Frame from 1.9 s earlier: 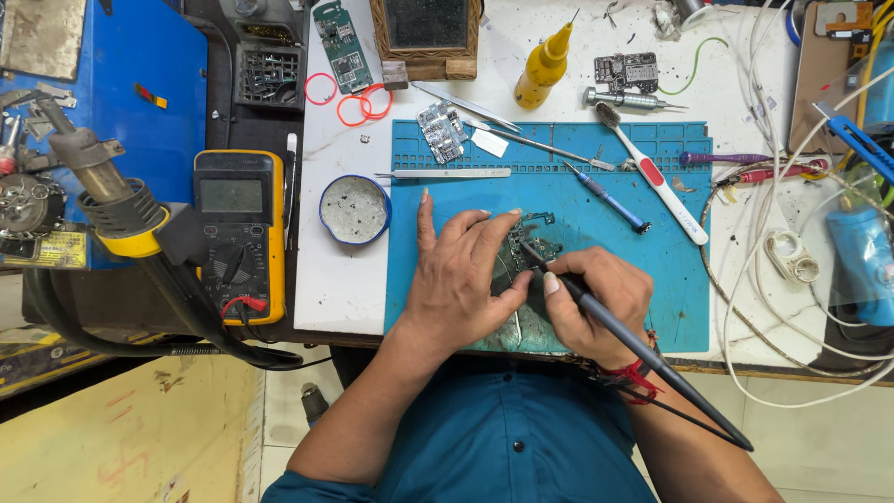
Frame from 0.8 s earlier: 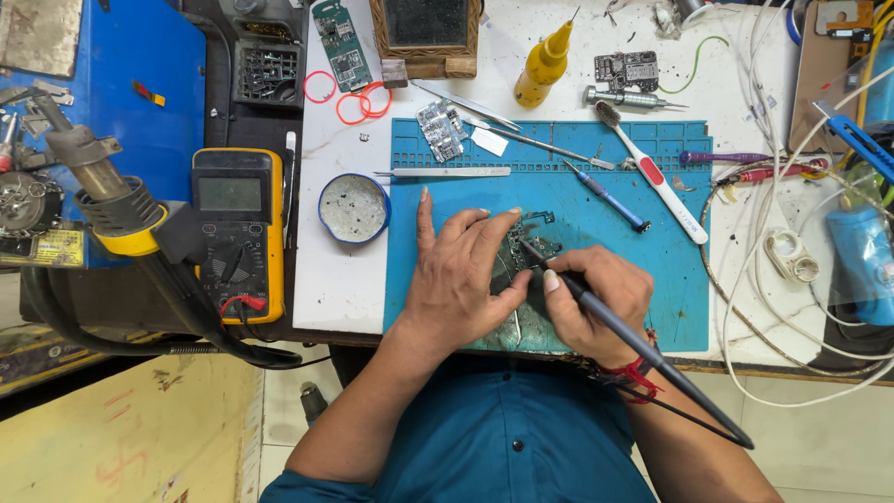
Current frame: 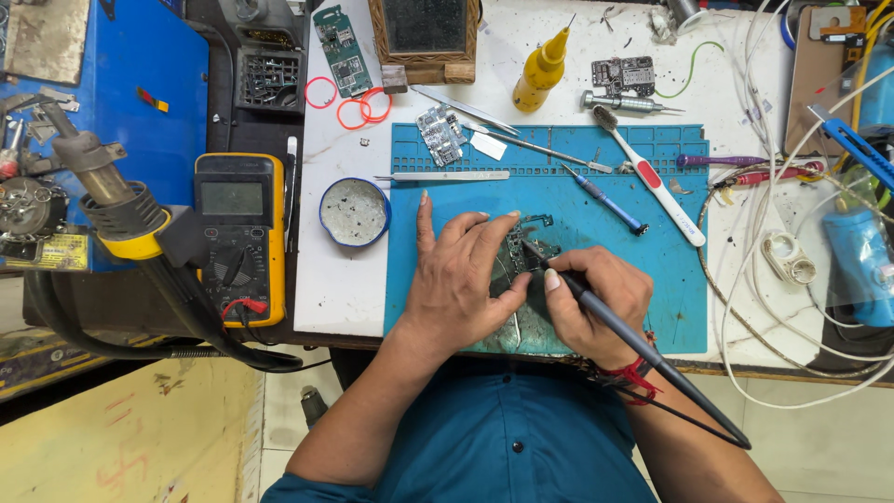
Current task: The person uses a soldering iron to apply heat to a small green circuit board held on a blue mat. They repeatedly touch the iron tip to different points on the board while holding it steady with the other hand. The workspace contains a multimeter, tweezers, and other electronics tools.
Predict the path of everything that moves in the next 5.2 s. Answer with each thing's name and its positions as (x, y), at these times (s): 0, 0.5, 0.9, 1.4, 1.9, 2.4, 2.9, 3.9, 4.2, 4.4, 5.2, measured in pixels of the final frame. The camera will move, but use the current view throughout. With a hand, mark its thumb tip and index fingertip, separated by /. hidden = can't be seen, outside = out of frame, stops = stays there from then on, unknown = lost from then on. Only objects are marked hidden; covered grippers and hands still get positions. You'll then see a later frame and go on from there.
soldering iron: (610, 320) (608, 319) (610, 320) (607, 323) (608, 322) (607, 292) (626, 322) (621, 322) stops
right hand: (550, 272)/(557, 264) (546, 272)/(553, 264) (548, 271)/(555, 263) (547, 273)/(554, 264) (547, 271)/(554, 263) (568, 244)/(588, 228) (555, 267)/(560, 264) stops

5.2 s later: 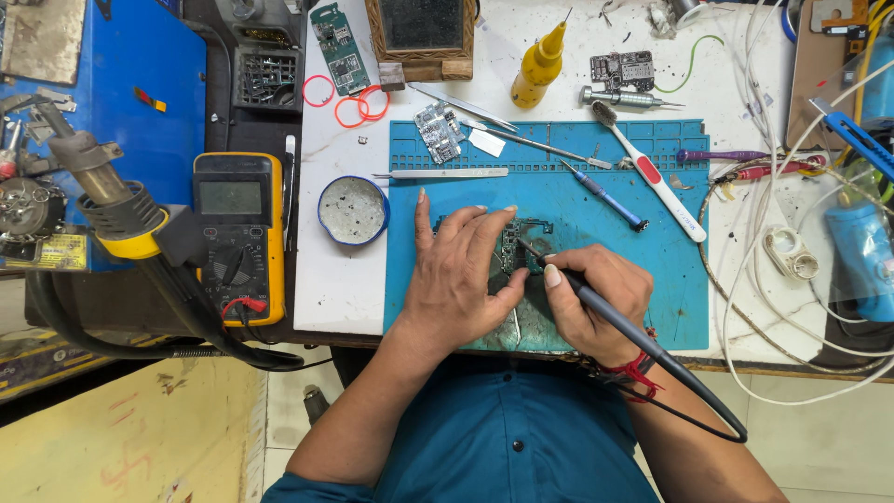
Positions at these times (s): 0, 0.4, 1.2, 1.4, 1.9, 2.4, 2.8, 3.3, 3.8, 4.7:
soldering iron: (617, 319) (619, 320) (615, 321) (615, 323) (615, 321) (614, 322) (615, 323) (628, 322) (636, 295) (617, 324)
left hand: (524, 275)/(508, 208) (524, 275)/(509, 209) (524, 276)/(508, 209) (524, 276)/(508, 209) (523, 276)/(508, 210) (523, 275)/(509, 210) (523, 277)/(509, 212) (520, 276)/(509, 207) (521, 280)/(507, 227) (513, 284)/(503, 232)
right hand: (550, 265)/(554, 261) (550, 265)/(555, 261) (549, 268)/(552, 263) (547, 270)/(551, 264) (547, 269)/(550, 264) (547, 271)/(550, 265) (551, 270)/(554, 264) (566, 261)/(570, 254) (578, 256)/(595, 238) (547, 274)/(553, 271)

